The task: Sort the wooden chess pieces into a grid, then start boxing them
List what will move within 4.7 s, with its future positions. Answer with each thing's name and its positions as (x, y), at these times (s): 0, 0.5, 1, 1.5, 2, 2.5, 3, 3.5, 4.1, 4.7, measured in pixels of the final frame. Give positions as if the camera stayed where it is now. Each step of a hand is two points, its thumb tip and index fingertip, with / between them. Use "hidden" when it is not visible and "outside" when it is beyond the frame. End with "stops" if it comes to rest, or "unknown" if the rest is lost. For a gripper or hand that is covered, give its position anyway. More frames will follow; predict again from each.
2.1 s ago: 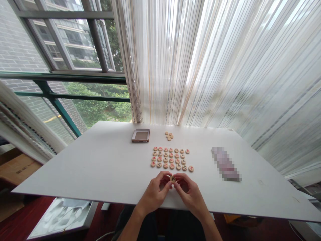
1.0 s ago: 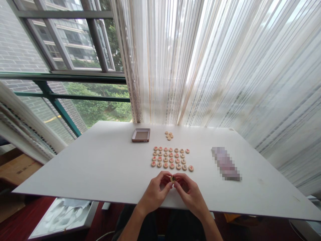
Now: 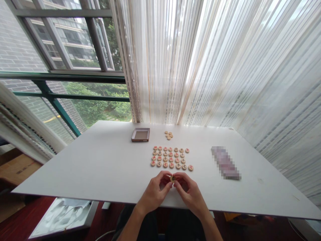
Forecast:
left hand: (174, 182)/(174, 176) (174, 182)/(174, 177) (175, 185)/(175, 181) (175, 188)/(176, 183) (175, 189)/(175, 184) (175, 185)/(174, 179) (174, 183)/(175, 177) (176, 186)/(175, 180) stops
right hand: (175, 181)/(173, 177) (175, 181)/(174, 177) (173, 182)/(175, 181) (173, 181)/(175, 184) (175, 181)/(175, 184) (175, 183)/(174, 180) (175, 182)/(174, 177) (174, 182)/(175, 181) stops

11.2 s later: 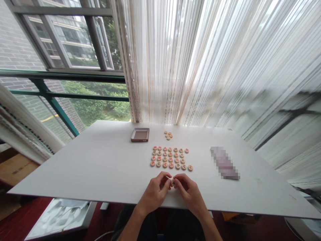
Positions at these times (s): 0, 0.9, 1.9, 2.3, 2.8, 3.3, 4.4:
round wooden chess piece with dark character: (172, 181) (188, 155) stops
round wooden chess piece with red character: (168, 139) (168, 139) (168, 139) (169, 137) (171, 134) (173, 132) (172, 175)
left hand: (171, 180)/(173, 178) (173, 183)/(173, 182) (176, 185)/(178, 183) (171, 139)/(170, 138) (169, 137)/(166, 135) (174, 133)/(174, 131) (172, 178)/(171, 176)
right hand: (176, 180)/(174, 181) (188, 152)/(190, 155) (190, 153)/(190, 156) (193, 151)/(192, 157) (194, 151)/(193, 157) (194, 151)/(192, 157) (173, 176)/(172, 174)

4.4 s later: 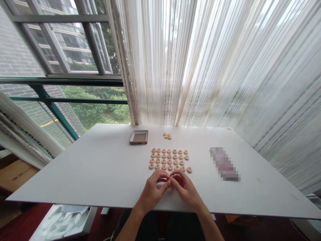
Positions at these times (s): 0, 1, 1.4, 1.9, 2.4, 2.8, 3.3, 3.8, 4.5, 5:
left hand: (171, 181)/(170, 179) (170, 180)/(171, 174) (169, 180)/(171, 172) (171, 183)/(172, 178) (172, 185)/(172, 181) (170, 183)/(171, 177) (169, 180)/(171, 174) (169, 180)/(170, 174) (171, 180)/(168, 179) (170, 179)/(169, 181)
right hand: (171, 178)/(171, 176) (172, 178)/(171, 175) (172, 179)/(171, 175) (170, 180)/(171, 180) (172, 178)/(172, 182) (173, 178)/(171, 179) (171, 181)/(170, 176) (170, 181)/(170, 177) (169, 184)/(168, 180) (168, 185)/(168, 181)

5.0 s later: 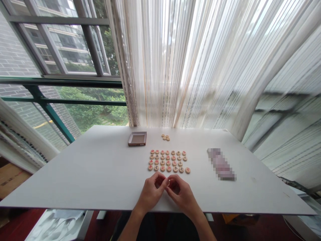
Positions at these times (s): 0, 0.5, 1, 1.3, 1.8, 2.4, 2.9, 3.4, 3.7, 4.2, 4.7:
right hand: (167, 186)/(167, 182) (167, 184)/(168, 180) (169, 182)/(168, 177) (170, 181)/(167, 175) (170, 181)/(168, 179) (169, 181)/(170, 183) (171, 179)/(170, 183) (170, 180)/(170, 179) (169, 182)/(168, 178) (168, 184)/(167, 179) (167, 184)/(167, 181)

